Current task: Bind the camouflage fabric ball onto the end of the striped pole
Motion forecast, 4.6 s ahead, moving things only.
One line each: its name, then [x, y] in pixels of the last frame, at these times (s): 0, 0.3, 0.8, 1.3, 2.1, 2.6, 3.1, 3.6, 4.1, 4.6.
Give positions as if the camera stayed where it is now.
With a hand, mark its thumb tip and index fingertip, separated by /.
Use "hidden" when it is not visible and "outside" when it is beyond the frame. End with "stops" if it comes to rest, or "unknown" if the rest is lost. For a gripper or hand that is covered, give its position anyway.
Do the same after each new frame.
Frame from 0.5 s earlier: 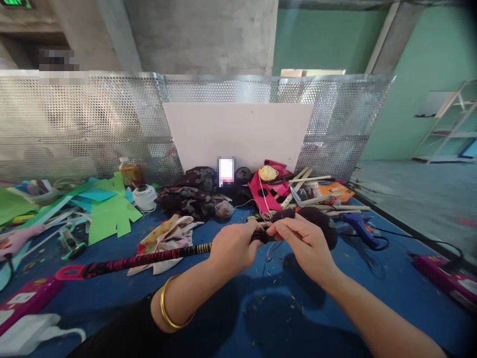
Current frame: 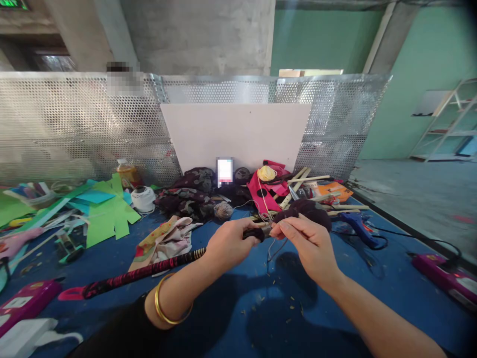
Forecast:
striped pole with camouflage fabric ball: [207, 252] [208, 251] [203, 248] [207, 246] [190, 235] [198, 229] [214, 241] [208, 244] [214, 245] [210, 253]
thin gray binding string: [274, 249] [273, 246] [269, 254] [271, 256] [277, 236] [293, 201] [277, 256] [260, 237] [260, 236] [263, 261]
left hand: [255, 242]/[260, 233] [256, 242]/[260, 234] [257, 247]/[261, 241] [261, 248]/[267, 242] [242, 229]/[251, 225] [237, 242]/[246, 231] [249, 238]/[252, 226] [252, 233]/[253, 223] [253, 232]/[258, 226] [255, 242]/[261, 240]
right hand: [280, 224]/[273, 236] [281, 223]/[274, 235] [275, 222]/[267, 232] [273, 221]/[267, 233] [282, 219]/[280, 232] [307, 198]/[305, 208] [269, 226]/[262, 218] [271, 244]/[265, 251] [273, 245]/[272, 264] [275, 246]/[269, 262]

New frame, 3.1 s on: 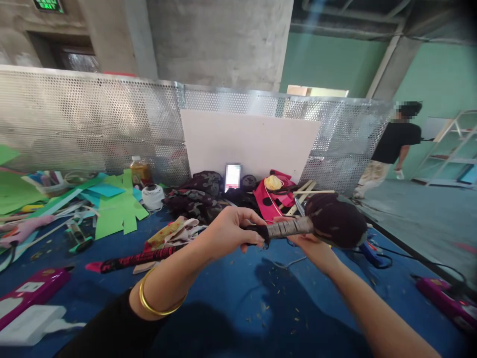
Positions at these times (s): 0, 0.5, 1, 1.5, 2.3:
striped pole with camouflage fabric ball: [230, 242] [222, 244] [227, 247] [221, 254] [218, 259]
thin gray binding string: [287, 263] [271, 243] [273, 242] [276, 265] [285, 272]
left hand: [264, 242]/[266, 231] [265, 237]/[265, 228] [265, 237]/[269, 232] [265, 247]/[271, 246] [272, 263]/[276, 259]
right hand: [280, 233]/[273, 225] [282, 250]/[276, 257] [285, 251]/[283, 269] [288, 251]/[281, 267] [282, 233]/[274, 241]

